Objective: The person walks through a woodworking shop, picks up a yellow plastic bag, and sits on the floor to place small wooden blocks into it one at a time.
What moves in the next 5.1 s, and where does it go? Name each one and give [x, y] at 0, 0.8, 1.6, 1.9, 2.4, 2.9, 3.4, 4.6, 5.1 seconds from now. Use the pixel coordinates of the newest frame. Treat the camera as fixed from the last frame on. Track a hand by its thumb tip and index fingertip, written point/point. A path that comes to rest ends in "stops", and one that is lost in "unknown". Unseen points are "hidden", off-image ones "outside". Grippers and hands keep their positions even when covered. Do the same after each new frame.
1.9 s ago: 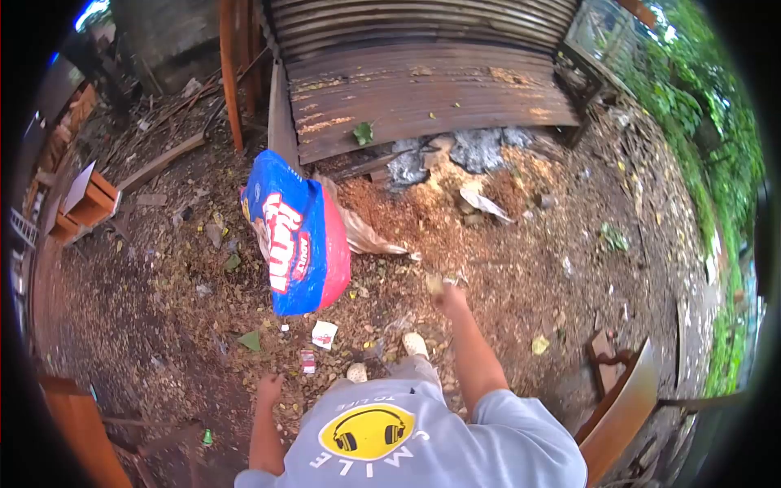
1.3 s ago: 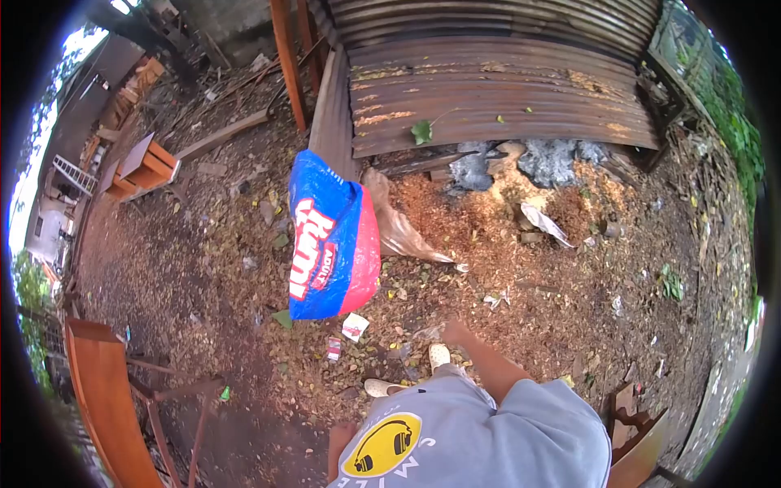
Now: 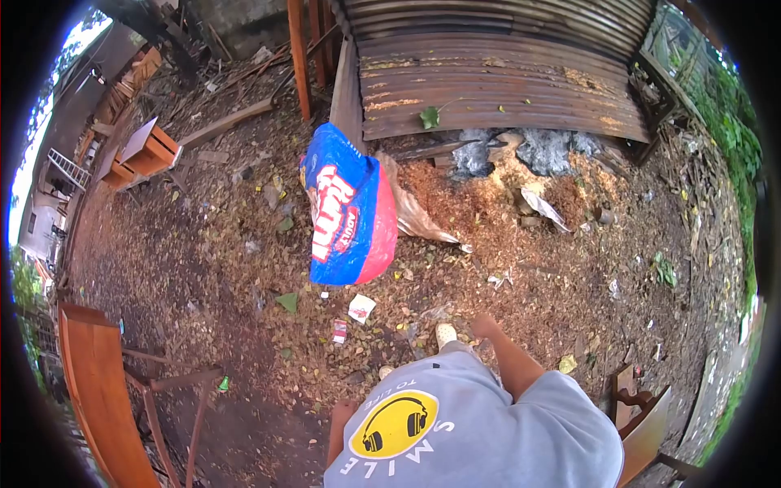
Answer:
left hand: [355, 400]/[354, 404] [362, 403]/[362, 409] [359, 396]/[357, 402] [358, 399]/[355, 403] [365, 404]/[365, 405] [376, 397]/[373, 398] [374, 380]/[383, 384] [360, 461]/[366, 458] [315, 465]/[320, 460]
right hand: [474, 329]/[476, 329] [473, 326]/[479, 329] [474, 330]/[480, 332] [477, 335]/[481, 335] [472, 328]/[476, 325] [480, 320]/[477, 322] [475, 314]/[475, 312] [346, 363]/[354, 360] [316, 375]/[318, 369]

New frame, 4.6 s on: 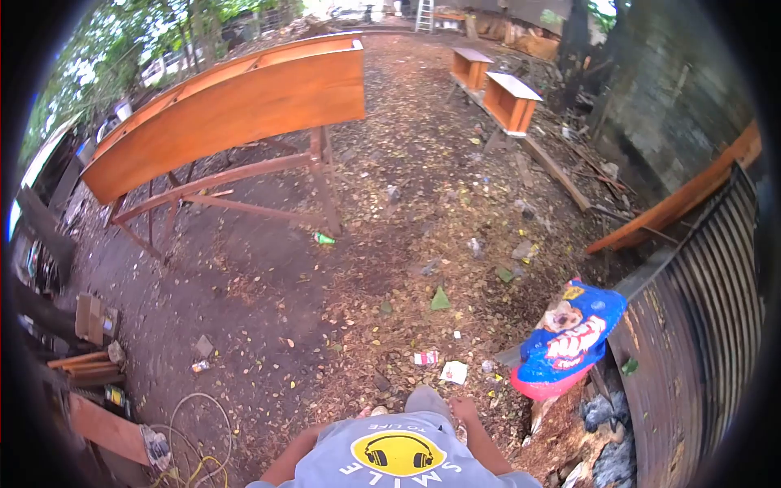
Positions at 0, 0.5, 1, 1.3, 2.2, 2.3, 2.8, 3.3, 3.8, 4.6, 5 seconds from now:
left hand: [335, 432]/[337, 433] [327, 396]/[330, 397] [287, 402]/[287, 406] [275, 405]/[278, 410] [208, 407]/[214, 412] [201, 404]/[207, 409] [148, 386]/[152, 391] [128, 389]/[130, 392] [120, 373]/[122, 378] [140, 319]/[141, 320] [171, 293]/[170, 294]
right hand: [450, 399]/[451, 403] [421, 371]/[425, 369] [360, 279]/[363, 282] [314, 301]/[315, 298] [181, 307]/[182, 310] [172, 304]/[173, 307] [166, 308]/[165, 311] [152, 311]/[152, 313] [129, 314]/[130, 314] [208, 362]/[211, 364] [224, 336]/[225, 338]

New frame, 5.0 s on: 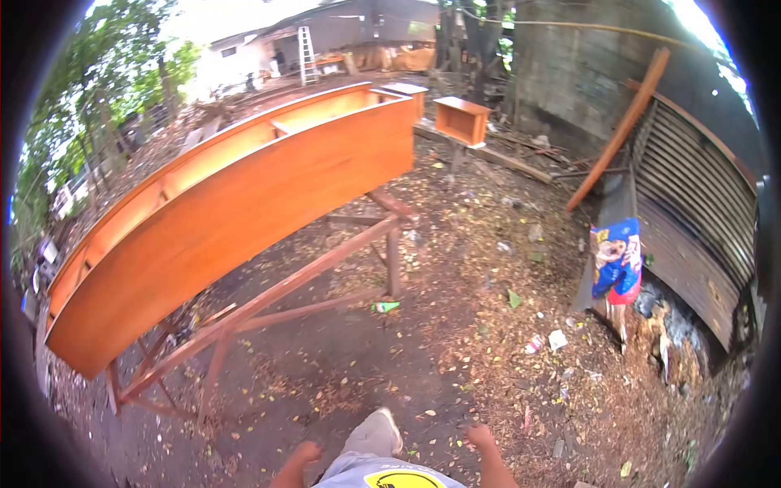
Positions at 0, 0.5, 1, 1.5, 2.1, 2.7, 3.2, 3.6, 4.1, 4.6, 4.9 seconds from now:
left hand: [321, 453]/[316, 456] [378, 341]/[374, 345] [452, 250]/[448, 255] [442, 213]/[438, 218] [427, 162]/[425, 166] [383, 151]/[381, 154] [365, 132]/[363, 134] [351, 109]/[351, 111] [358, 99]/[358, 101] stops
right hand: [466, 428]/[463, 430] [508, 368]/[511, 373] [511, 324]/[510, 331] [521, 222]/[520, 225] [486, 190]/[487, 193] [442, 144]/[442, 144] [400, 118]/[402, 120] [398, 87]/[398, 88] [395, 84]/[401, 83] [400, 82]/[405, 80] [411, 88]/[416, 87]

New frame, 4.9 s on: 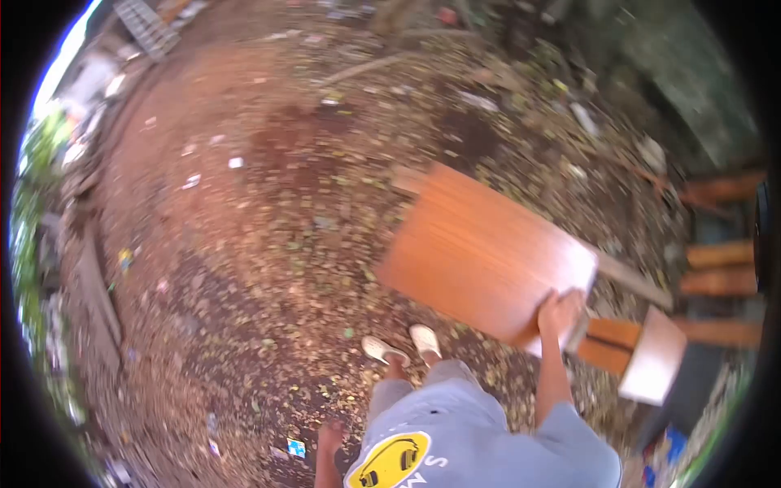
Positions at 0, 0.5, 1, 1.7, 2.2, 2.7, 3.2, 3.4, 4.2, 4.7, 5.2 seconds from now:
left hand: [341, 423]/[343, 424] [337, 430]/[336, 429] [282, 402]/[280, 400] [176, 214]/[177, 217] [169, 145]/[170, 150] [177, 80]/[177, 83] [184, 57]/[184, 61] [186, 38]/[186, 41] [197, 26]/[196, 28] [204, 1]/[204, 3] [207, 3]/[207, 5]
right hand: [555, 291]/[577, 289] [352, 244]/[362, 212] [297, 237]/[307, 234] [244, 134]/[249, 137] [222, 85]/[227, 86] [231, 59]/[233, 59] [217, 16]/[219, 16] [227, 23]/[231, 23] outside outside outside

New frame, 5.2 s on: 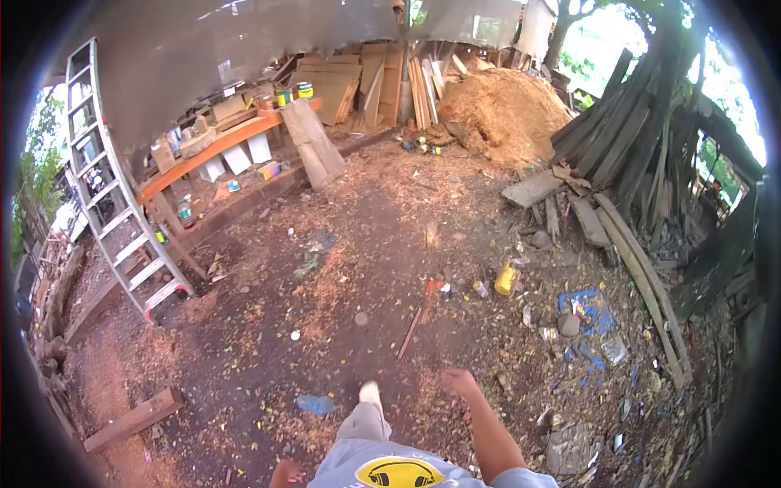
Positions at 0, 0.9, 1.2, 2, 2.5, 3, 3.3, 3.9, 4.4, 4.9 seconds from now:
left hand: [300, 467]/[299, 471] [351, 230]/[350, 234] [352, 214]/[352, 218] [361, 142]/[360, 144] [359, 142]/[359, 145] [351, 108]/[351, 110] [346, 109]/[346, 111] [328, 93]/[327, 96] [309, 87]/[308, 89] [294, 91]/[293, 92]
right hand: [447, 380]/[445, 379] [461, 265]/[461, 269] [439, 171]/[440, 173] [433, 165]/[434, 166] [400, 119]/[401, 121] [390, 121]/[391, 123] [375, 107]/[376, 109] [358, 94]/[359, 95] [335, 91]/[335, 93] [333, 58]/[333, 60]

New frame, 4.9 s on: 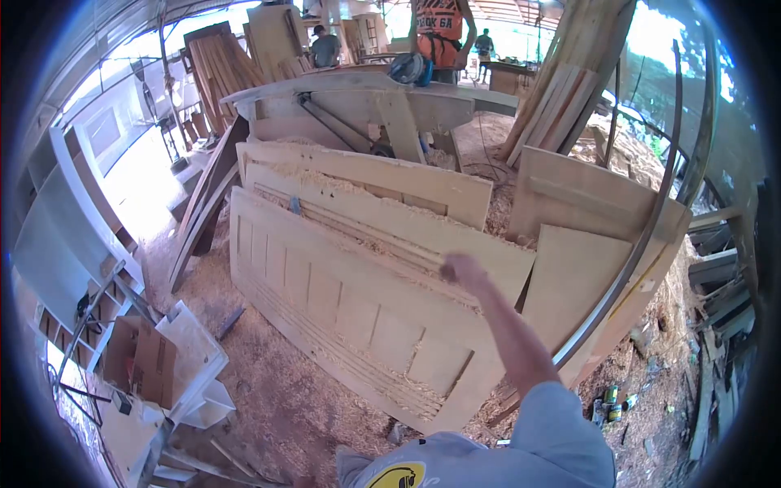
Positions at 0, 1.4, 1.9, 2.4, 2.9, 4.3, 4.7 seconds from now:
left hand: [321, 478]/[320, 476] [222, 369]/[224, 377] [199, 330]/[199, 337] [169, 286]/[170, 291] [153, 271]/[154, 275] [126, 241]/[124, 244] unknown
right hand: [444, 263]/[442, 268] [307, 301]/[311, 304] [251, 269]/[254, 272] [221, 255]/[224, 258] [186, 218]/[188, 220] [151, 215]/[153, 216] unknown

